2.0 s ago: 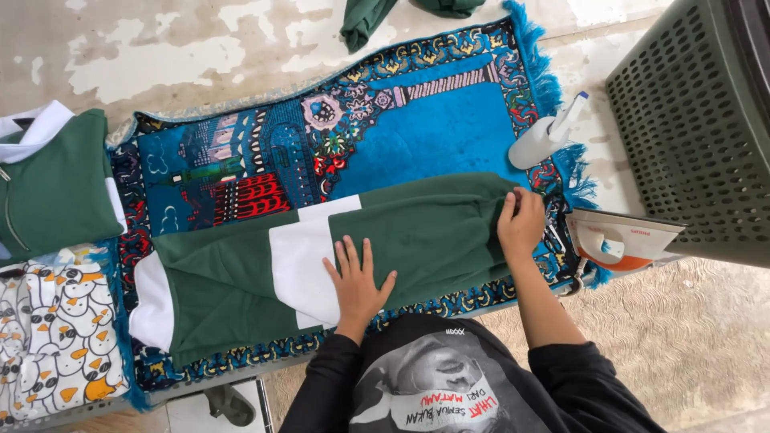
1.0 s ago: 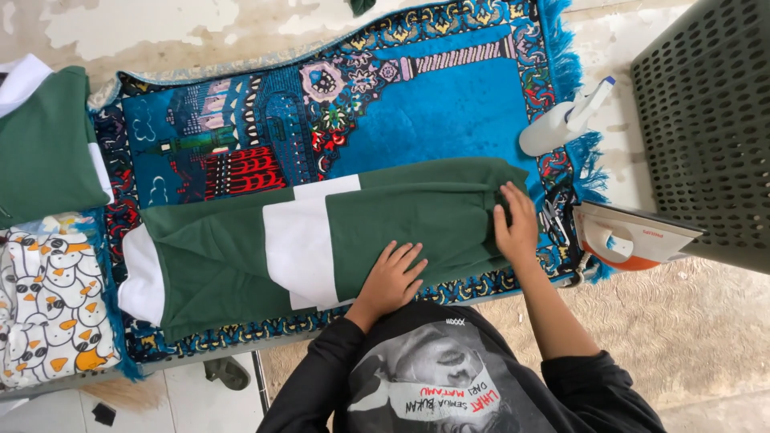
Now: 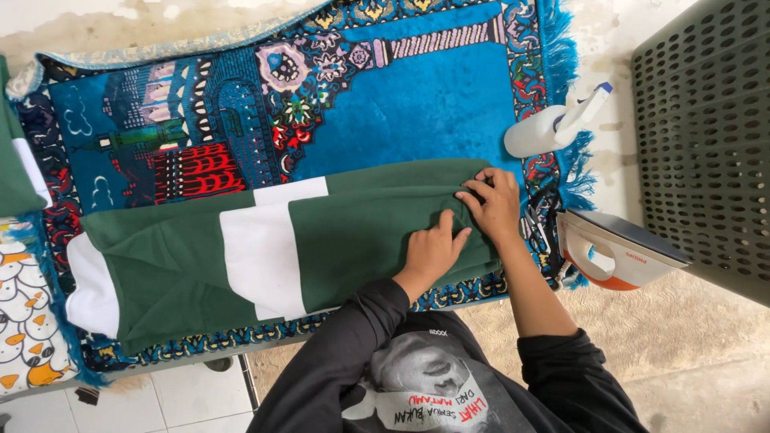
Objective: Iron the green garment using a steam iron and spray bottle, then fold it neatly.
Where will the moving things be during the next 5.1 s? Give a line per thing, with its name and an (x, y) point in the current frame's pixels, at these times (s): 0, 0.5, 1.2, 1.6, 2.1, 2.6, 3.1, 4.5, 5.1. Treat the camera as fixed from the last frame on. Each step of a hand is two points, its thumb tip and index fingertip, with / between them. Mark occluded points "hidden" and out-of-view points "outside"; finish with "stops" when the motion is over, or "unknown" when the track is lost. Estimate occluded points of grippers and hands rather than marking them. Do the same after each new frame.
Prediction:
white and orange steam iron: (616, 251) (616, 251) (616, 251) (616, 251) (616, 251) (616, 251) (616, 251) (348, 259) (374, 238)
left hand: (469, 233)/(449, 215) (467, 236)/(451, 238) (466, 241)/(458, 249) (468, 246)/(458, 237) (463, 251)/(465, 236) (398, 257)/(385, 225) (362, 322)/(356, 290) (307, 252)/(286, 231) (200, 244)/(175, 220)
right hand: (458, 191)/(466, 185) (459, 190)/(465, 186) (460, 184)/(468, 182) (461, 181)/(468, 180) (460, 179)/(468, 176) (440, 229)/(456, 198) (575, 266)/(637, 291) (340, 253)/(343, 220) (369, 221)/(384, 191)

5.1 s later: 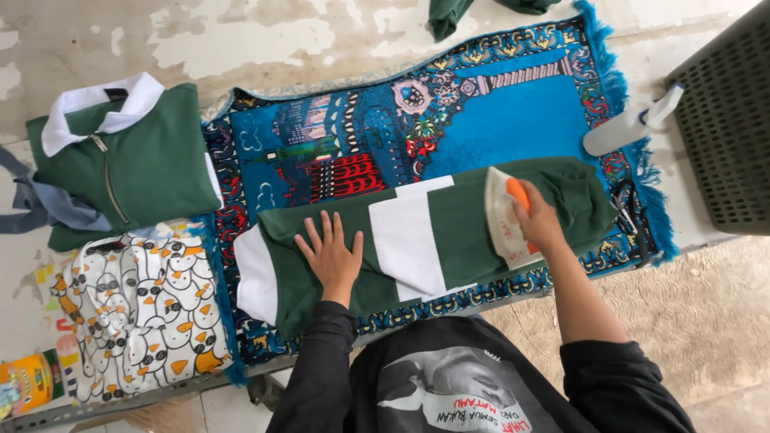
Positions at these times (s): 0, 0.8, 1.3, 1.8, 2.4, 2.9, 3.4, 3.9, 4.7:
white and orange steam iron: (513, 216) (456, 237) (388, 252) (418, 247) (336, 261) (425, 242) (566, 246) (665, 266) (714, 214)
left hand: (360, 234)/(336, 216) (288, 237)/(281, 234) (343, 263)/(335, 258) (338, 260)/(340, 261) (299, 320)/(309, 328) (278, 387)/(286, 383) (330, 405)/(323, 407) (391, 338)/(378, 330) (437, 286)/(431, 295)
right hand: (512, 201)/(519, 178) (455, 229)/(456, 203) (386, 247)/(378, 225) (422, 241)/(415, 217) (331, 256)/(319, 236) (422, 231)/(420, 207) (573, 229)/(580, 210) (666, 261)/(682, 269) (693, 223)/(724, 218)

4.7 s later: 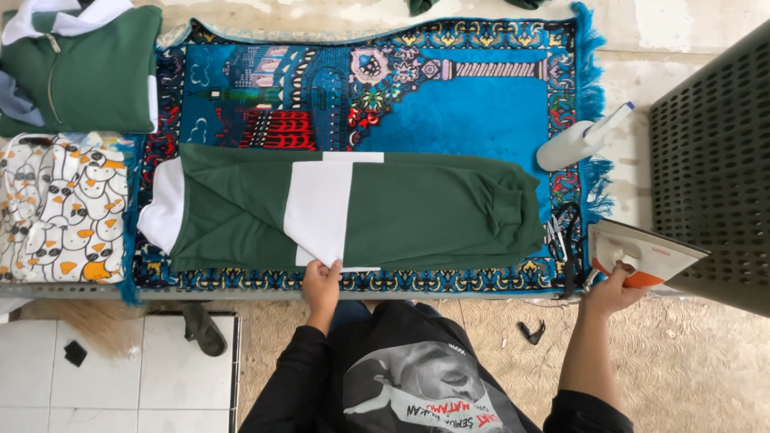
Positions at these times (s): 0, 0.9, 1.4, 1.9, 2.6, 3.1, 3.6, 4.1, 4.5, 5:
green and white garment: (343, 210) (352, 213) (285, 210) (299, 212) stops
left hand: (338, 260)/(332, 268) (327, 258)/(322, 260) (325, 190)/(312, 194) (398, 231)/(387, 204) (388, 211)/(377, 175) (390, 202)/(375, 173) (379, 194)/(376, 171) (387, 216)/(376, 183) (385, 259)/(396, 236) (372, 256)/(387, 247)
right hand: (621, 263)/(654, 265) (507, 219)/(527, 215) (332, 267)/(340, 238) (438, 238)/(451, 210) (421, 205)/(428, 178) (447, 156)/(450, 166) (398, 230)/(413, 202) (442, 271)/(449, 250) (499, 263)/(511, 252) (428, 273)/(423, 266)

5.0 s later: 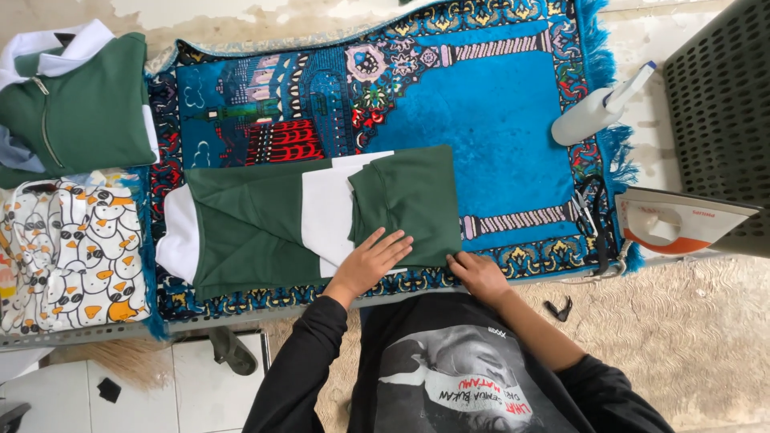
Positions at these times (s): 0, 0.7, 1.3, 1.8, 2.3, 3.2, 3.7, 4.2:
white spray bottle: (594, 113) (594, 113) (561, 143) (507, 275) (509, 301) (521, 308) (555, 179) (560, 176)
left hand: (397, 257)/(411, 246) (407, 227)/(395, 199) (391, 223)/(367, 196) (384, 203)/(379, 177) (382, 203)/(374, 176) (380, 204)/(369, 178) stops
right hand: (455, 266)/(449, 260) (471, 198)/(500, 166) (558, 125)/(563, 107) (490, 265)/(493, 252) (493, 303)/(492, 290) (502, 303)/(498, 297) (544, 170)/(579, 148) (652, 229)/(724, 256)

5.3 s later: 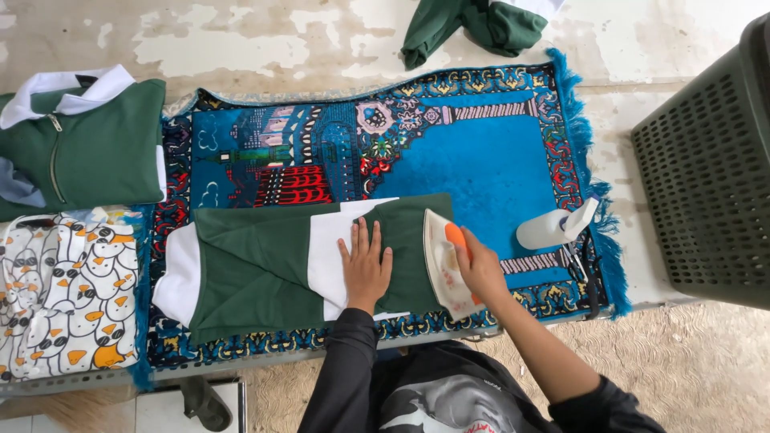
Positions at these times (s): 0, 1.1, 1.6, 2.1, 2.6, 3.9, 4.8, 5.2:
white and orange steam iron: (452, 265) (428, 228) (443, 257) (457, 217) (433, 280) (448, 277) (451, 233) (462, 318)
left hand: (388, 248)/(377, 222) (384, 243)/(368, 217) (383, 242)/(368, 216) (382, 243)/(367, 218) (379, 247)/(373, 220) (380, 247)/(374, 221) (397, 260)/(387, 232) (401, 262)/(389, 232)
right hand: (455, 247)/(460, 230) (418, 209)/(417, 193) (440, 241)/(438, 224) (451, 184)/(459, 177) (435, 262)/(443, 246) (456, 258)/(466, 246) (442, 209)/(451, 203) (453, 332)/(460, 309)

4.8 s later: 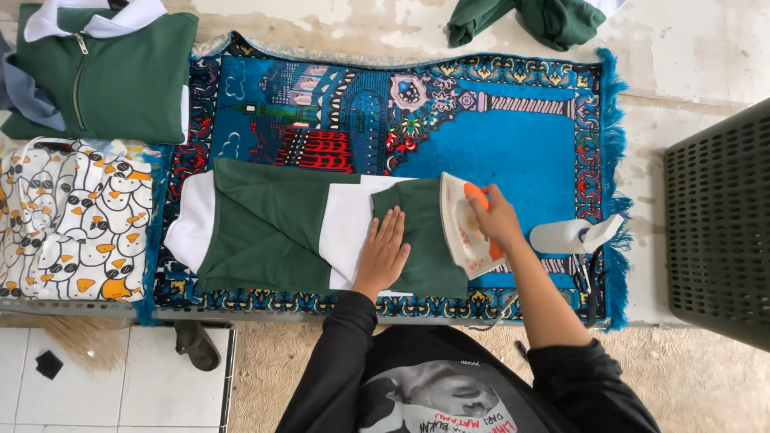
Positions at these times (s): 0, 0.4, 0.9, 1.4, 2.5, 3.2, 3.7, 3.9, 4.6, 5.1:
white and orange steam iron: (469, 226) (463, 309) (570, 365) (462, 284) (461, 212) (445, 293) (470, 210) (472, 240) (464, 241) (457, 219)
right hand: (463, 200)/(471, 196) (452, 321)/(462, 300) (570, 353)/(596, 355) (461, 271)/(470, 272) (456, 184)/(474, 193) (437, 300)/(455, 304) (473, 174)/(486, 187) (466, 214)/(481, 225) (461, 218)/(478, 228) (449, 192)/(465, 200)

